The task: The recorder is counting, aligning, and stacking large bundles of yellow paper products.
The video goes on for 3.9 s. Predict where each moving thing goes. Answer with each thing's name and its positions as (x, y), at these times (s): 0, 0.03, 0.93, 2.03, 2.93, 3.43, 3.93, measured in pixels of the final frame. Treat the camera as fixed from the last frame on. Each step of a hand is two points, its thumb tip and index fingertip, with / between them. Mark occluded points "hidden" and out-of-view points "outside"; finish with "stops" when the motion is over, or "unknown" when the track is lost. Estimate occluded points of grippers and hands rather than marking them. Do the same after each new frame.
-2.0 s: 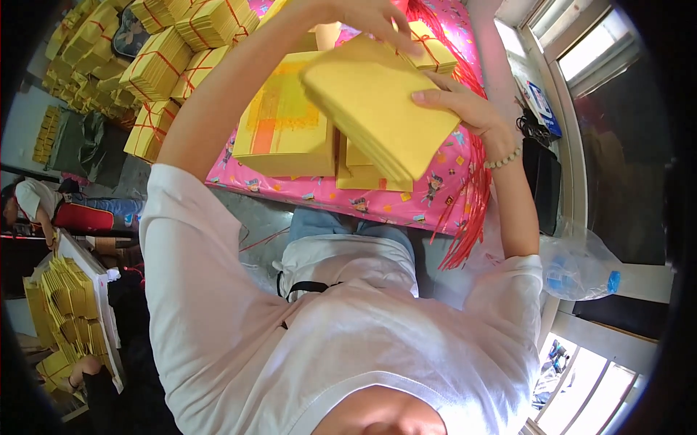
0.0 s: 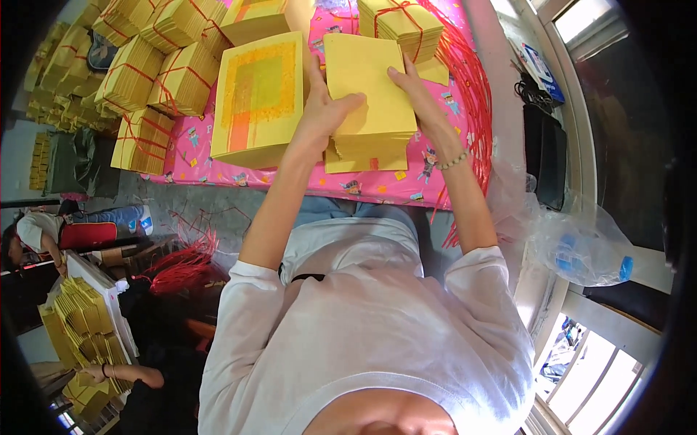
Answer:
left hand: (364, 91)/(326, 61) (365, 91)/(324, 59) (349, 73)/(331, 55) (371, 63)/(362, 47) (367, 66)/(357, 59) (367, 54)/(360, 50) (281, 115)/(261, 84)
right hand: (389, 69)/(400, 55) (387, 70)/(396, 56) (387, 73)/(392, 59) (371, 150)/(403, 124) (368, 149)/(404, 119) (380, 149)/(413, 116) (429, 97)/(419, 86)

